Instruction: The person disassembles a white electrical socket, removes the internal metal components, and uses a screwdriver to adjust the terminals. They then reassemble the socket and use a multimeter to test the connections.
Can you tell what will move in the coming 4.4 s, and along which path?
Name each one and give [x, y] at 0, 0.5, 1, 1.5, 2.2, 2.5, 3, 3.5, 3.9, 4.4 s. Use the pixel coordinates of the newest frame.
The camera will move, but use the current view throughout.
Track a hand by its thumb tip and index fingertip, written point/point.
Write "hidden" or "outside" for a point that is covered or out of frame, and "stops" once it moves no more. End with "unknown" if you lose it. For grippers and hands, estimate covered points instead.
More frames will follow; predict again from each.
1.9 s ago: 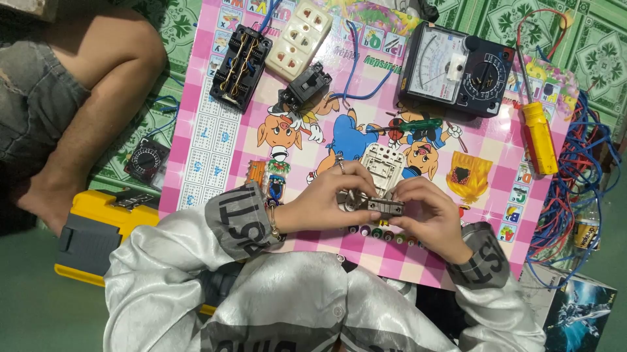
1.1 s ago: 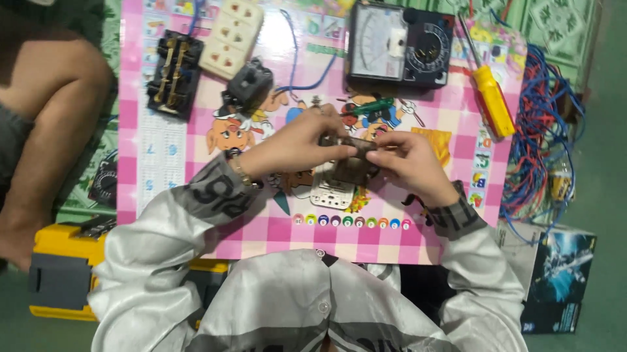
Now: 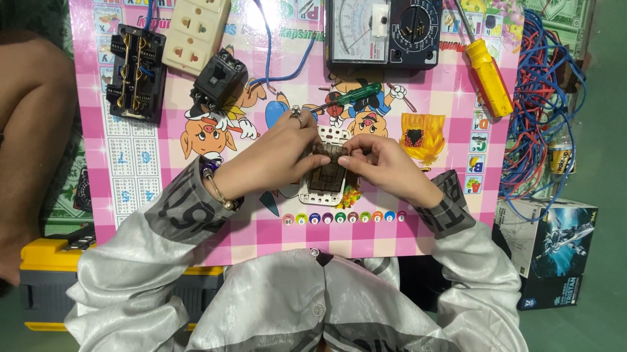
white socket base: [326, 167] [326, 167] [325, 167] [325, 167] [322, 171] [318, 188] [312, 169] [319, 158] stops
dark translucent socket cover: [328, 169] [328, 167] [328, 167] [327, 169] [324, 173] [321, 190] [321, 174] [326, 163] stops
left hand: [325, 160]/[313, 152] [327, 155]/[308, 142] [326, 157]/[308, 140] [326, 163]/[312, 124] [326, 188]/[312, 132] [318, 207]/[307, 148] [324, 199]/[314, 129] [320, 176]/[317, 135] stops
right hand: [343, 160]/[341, 156] [341, 158]/[341, 153] [340, 157]/[347, 144] [339, 160]/[344, 152] [339, 164]/[340, 154] [332, 182]/[332, 170] [334, 190]/[338, 157] [335, 173]/[347, 142] stops

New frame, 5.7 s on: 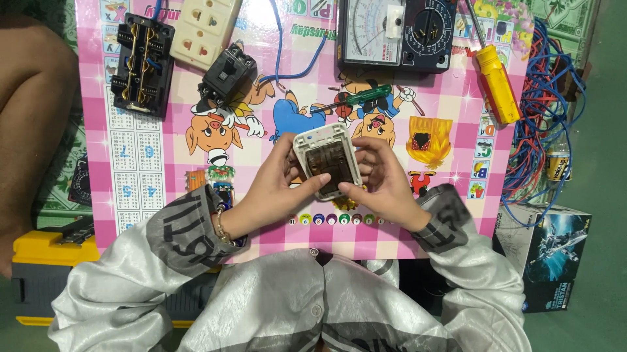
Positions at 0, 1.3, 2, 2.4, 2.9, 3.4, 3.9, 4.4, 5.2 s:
left hand: [326, 180]/[316, 145] [327, 186]/[318, 154] [322, 168]/[305, 146] [322, 168]/[305, 146] [323, 168]/[306, 145] [324, 169]/[307, 147] [324, 169]/[307, 148] [323, 171]/[307, 150] [329, 171]/[316, 139]
right hand: [342, 186]/[355, 143] [344, 186]/[351, 142] [436, 39]/[439, 30] [420, 31]/[429, 26] [426, 25]/[427, 27] [431, 17]/[436, 18] [423, 18]/[430, 21] [445, 26]/[446, 18] [462, 16]/[465, 16]

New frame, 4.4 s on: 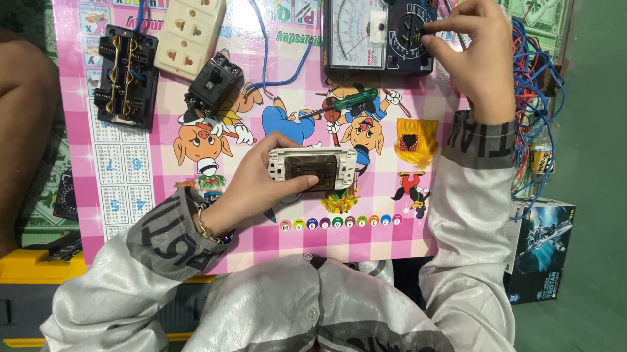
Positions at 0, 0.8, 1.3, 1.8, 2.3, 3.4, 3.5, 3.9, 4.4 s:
white socket base: [312, 169] [313, 170] [311, 175] [308, 180] stops
left hand: [314, 179]/[296, 158] [319, 178]/[305, 147] [316, 181]/[313, 148] [316, 184]/[317, 152] [314, 192]/[314, 184] [313, 200]/[318, 170] stops
right hand: [426, 33]/[426, 25] [442, 22]/[444, 23] [438, 5]/outside [423, 87]/[425, 91] [338, 180]/[337, 179] stops

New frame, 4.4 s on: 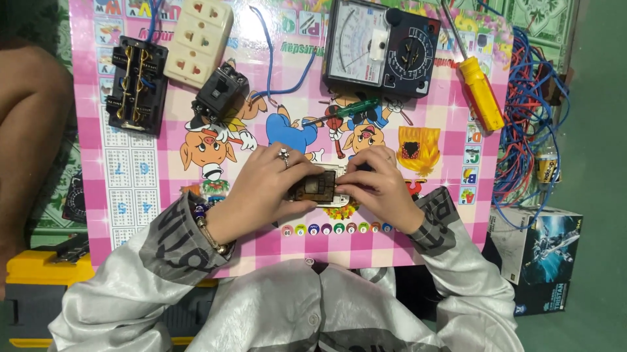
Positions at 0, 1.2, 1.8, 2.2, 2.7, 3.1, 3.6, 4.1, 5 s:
white socket base: [313, 185] [313, 185] [314, 185] [320, 212] [318, 216] [315, 191] [312, 176] stops
dark translucent socket cover: [313, 186] [313, 186] [314, 186] [319, 214] [318, 218] [314, 193] [312, 177] stops
green-handled screwdriver: [352, 110] [352, 110] [352, 110] [348, 110] [367, 128] [391, 131] [380, 158] [412, 159] [376, 183]
left hand: [313, 205]/[318, 175] [310, 204]/[316, 175] [310, 205]/[316, 166] [315, 228]/[321, 190] [315, 235]/[321, 191] [312, 215]/[314, 165] [309, 196]/[313, 161] stops
right hand: [335, 186]/[339, 182] [338, 186]/[340, 184] [339, 188]/[340, 182] [367, 138]/[360, 114] [367, 131]/[364, 119] [396, 134]/[407, 126] [374, 158]/[371, 162] [429, 150]/[419, 147] [383, 188]/[386, 181]

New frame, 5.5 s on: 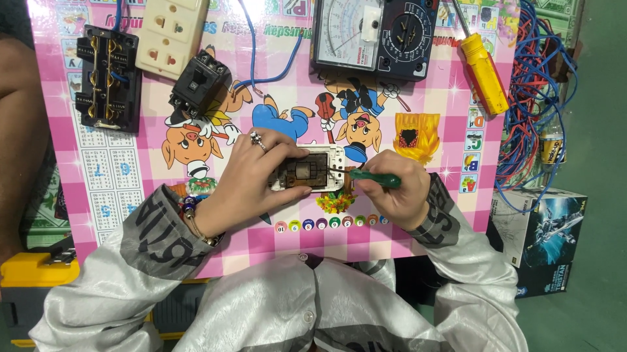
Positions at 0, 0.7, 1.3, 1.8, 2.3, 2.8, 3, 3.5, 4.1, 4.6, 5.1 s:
white socket base: [306, 169] [306, 169] [306, 169] [307, 169] [306, 169] [306, 169] [306, 169] [307, 170] [308, 169] [309, 163] [306, 150]
dark translucent socket cover: [305, 170] [305, 170] [305, 170] [305, 170] [306, 170] [305, 170] [305, 170] [305, 171] [305, 170] [306, 166] [303, 153]
green-handled screwdriver: [368, 176] [367, 174] [363, 178] [358, 185] [359, 182] [355, 182] [362, 177] [361, 180] [373, 166] [367, 177] [371, 156]
left hand: [307, 189]/[303, 156] [306, 189]/[304, 156] [306, 188]/[304, 155] [306, 188]/[304, 155] [306, 188]/[303, 156] [306, 190]/[303, 155] [307, 189]/[303, 155] [306, 201]/[304, 155] [303, 194]/[305, 157] [304, 187]/[305, 150] [303, 176]/[301, 135]
right hand: [361, 182]/[374, 172] [359, 171]/[367, 169] [352, 184]/[367, 172] [353, 193]/[343, 180] [350, 204]/[355, 179] [350, 199]/[347, 164] [355, 182]/[357, 171] [343, 190]/[358, 176] [372, 174]/[375, 164] [355, 192]/[369, 174] [368, 172]/[369, 154]

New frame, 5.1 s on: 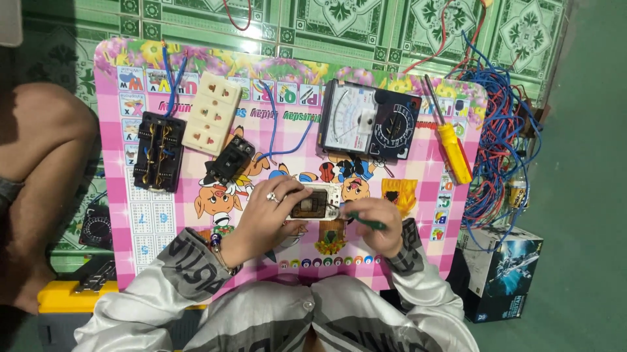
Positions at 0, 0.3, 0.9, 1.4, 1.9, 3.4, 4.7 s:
green-handled screwdriver: [362, 220] [367, 219] [387, 184] [384, 177] [389, 178] [378, 205] [364, 203]
right hand: [358, 233]/[360, 218] [374, 233]/[360, 219] [416, 172]/[398, 171] [397, 166]/[398, 159] [401, 169]/[400, 165] [377, 209]/[375, 203] [349, 203]/[361, 198]

